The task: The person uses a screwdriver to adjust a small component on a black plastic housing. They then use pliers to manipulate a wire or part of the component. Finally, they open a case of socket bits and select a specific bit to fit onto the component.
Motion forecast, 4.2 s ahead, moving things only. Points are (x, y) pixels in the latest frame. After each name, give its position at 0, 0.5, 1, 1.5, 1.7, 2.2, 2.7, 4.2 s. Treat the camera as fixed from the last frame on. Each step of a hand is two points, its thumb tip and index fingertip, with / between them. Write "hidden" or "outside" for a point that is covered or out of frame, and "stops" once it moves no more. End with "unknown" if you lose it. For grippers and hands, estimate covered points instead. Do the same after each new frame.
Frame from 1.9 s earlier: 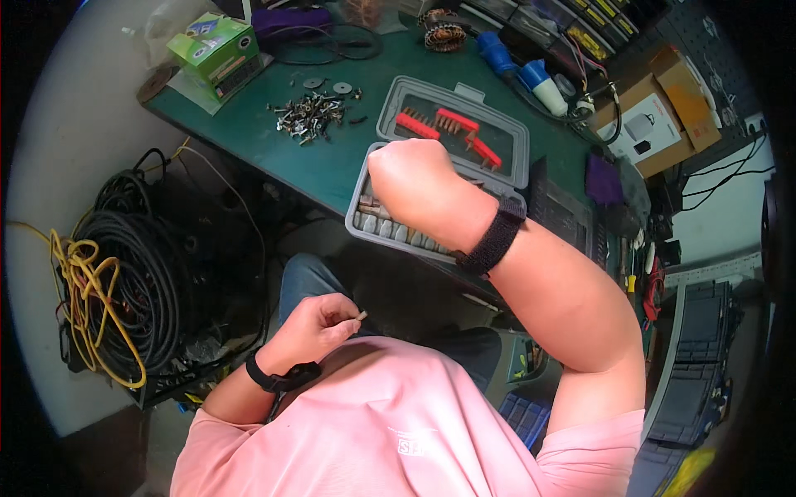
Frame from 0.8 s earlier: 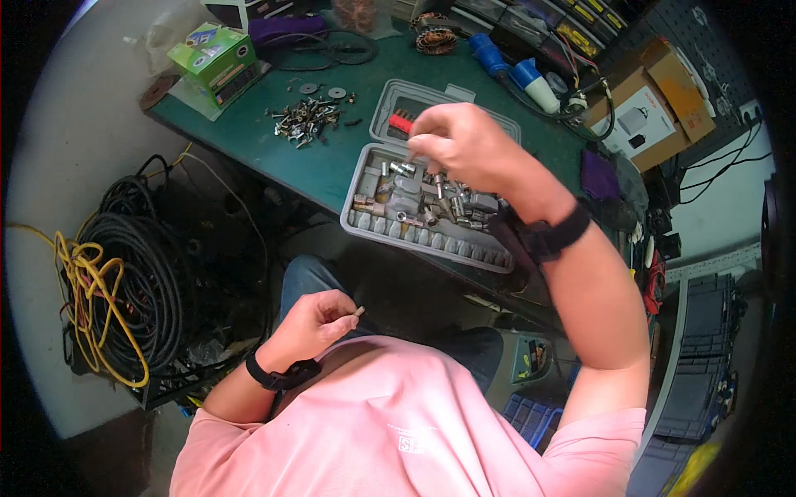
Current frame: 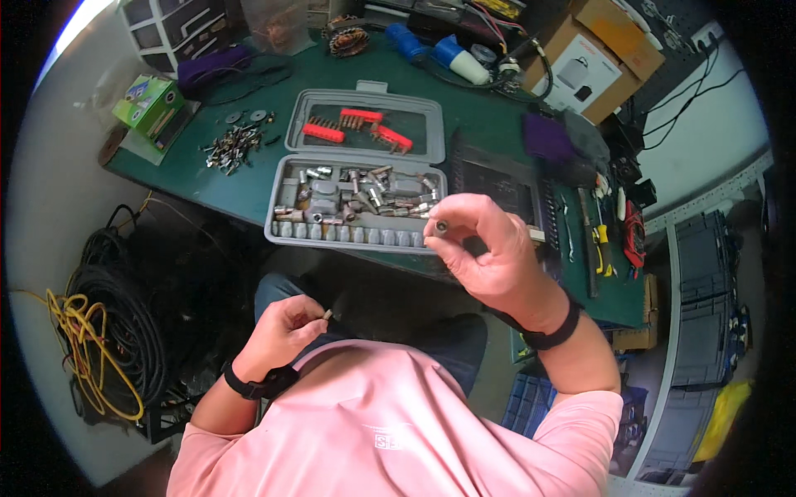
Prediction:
silver socket bit with hex shank: (442, 227) (468, 241) (525, 219) (517, 236) hidden hidden hidden hidden
right hand: (431, 241)/(434, 211) (469, 243)/(471, 229) (533, 223)/(531, 219) (526, 233)/(525, 229) stops

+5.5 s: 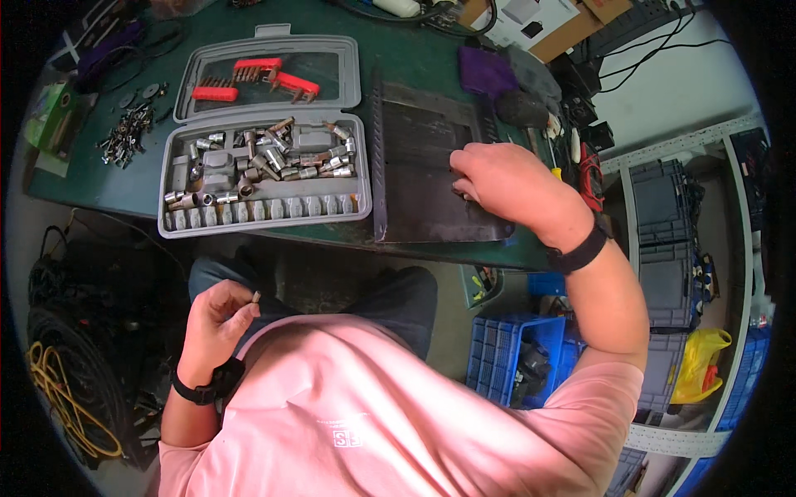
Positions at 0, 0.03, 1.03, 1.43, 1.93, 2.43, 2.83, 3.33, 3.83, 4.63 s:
small brownish nut-driver bit: (255, 297) (255, 297) (258, 298) (258, 296) (261, 290) (246, 276) (197, 236) (216, 138) (200, 102) hidden
silver socket bit with hex shank: hidden hidden hidden (466, 156) (508, 186) (266, 279) (306, 262) (357, 270) (339, 264) (181, 293)
left hand: (253, 309)/(251, 307) (253, 309)/(251, 307) (256, 310)/(254, 307) (255, 308)/(252, 306) (257, 304)/(254, 304) (227, 292)/(233, 271) (183, 250)/(179, 236) (198, 154)/(206, 142) (190, 131)/(205, 102) (188, 297)/(181, 288)
right hand: (462, 185)/(467, 175) (460, 185)/(467, 174) (460, 182)/(473, 181) (483, 157)/(482, 168) (521, 192)/(500, 180) (295, 278)/(282, 262) (328, 260)/(317, 250) (376, 271)/(370, 259) (359, 265)/(356, 256) (211, 168)/(214, 152)

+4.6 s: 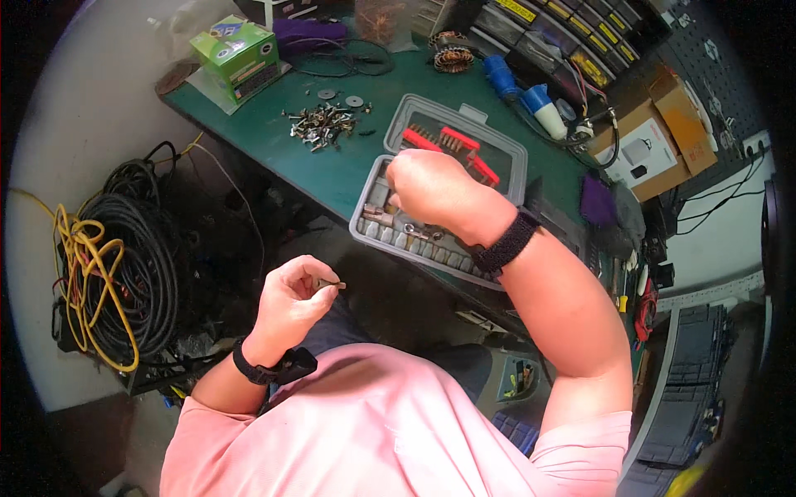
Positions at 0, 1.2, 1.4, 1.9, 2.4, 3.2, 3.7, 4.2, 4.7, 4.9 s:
silver socket bit with hex shank: (332, 285) (386, 296) (400, 294) (388, 263) (364, 263) (358, 273) (352, 276) stops
shiny steel socket bit: hidden (555, 272) (569, 291) (557, 288) (598, 279) (572, 293) (561, 289) hidden hidden hidden
left hand: (336, 291)/(336, 281) (389, 304)/(397, 292) (406, 302)/(413, 287) (375, 247)/(393, 239) (356, 244)/(363, 246) (352, 257)/(354, 255) (347, 259)/(348, 256) stops
right hand: (398, 200)/(404, 190) (545, 277)/(551, 263) (558, 290)/(563, 283) (550, 292)/(554, 279) (601, 280)/(590, 269) (579, 297)/(578, 286) (563, 291)/(567, 284) stops

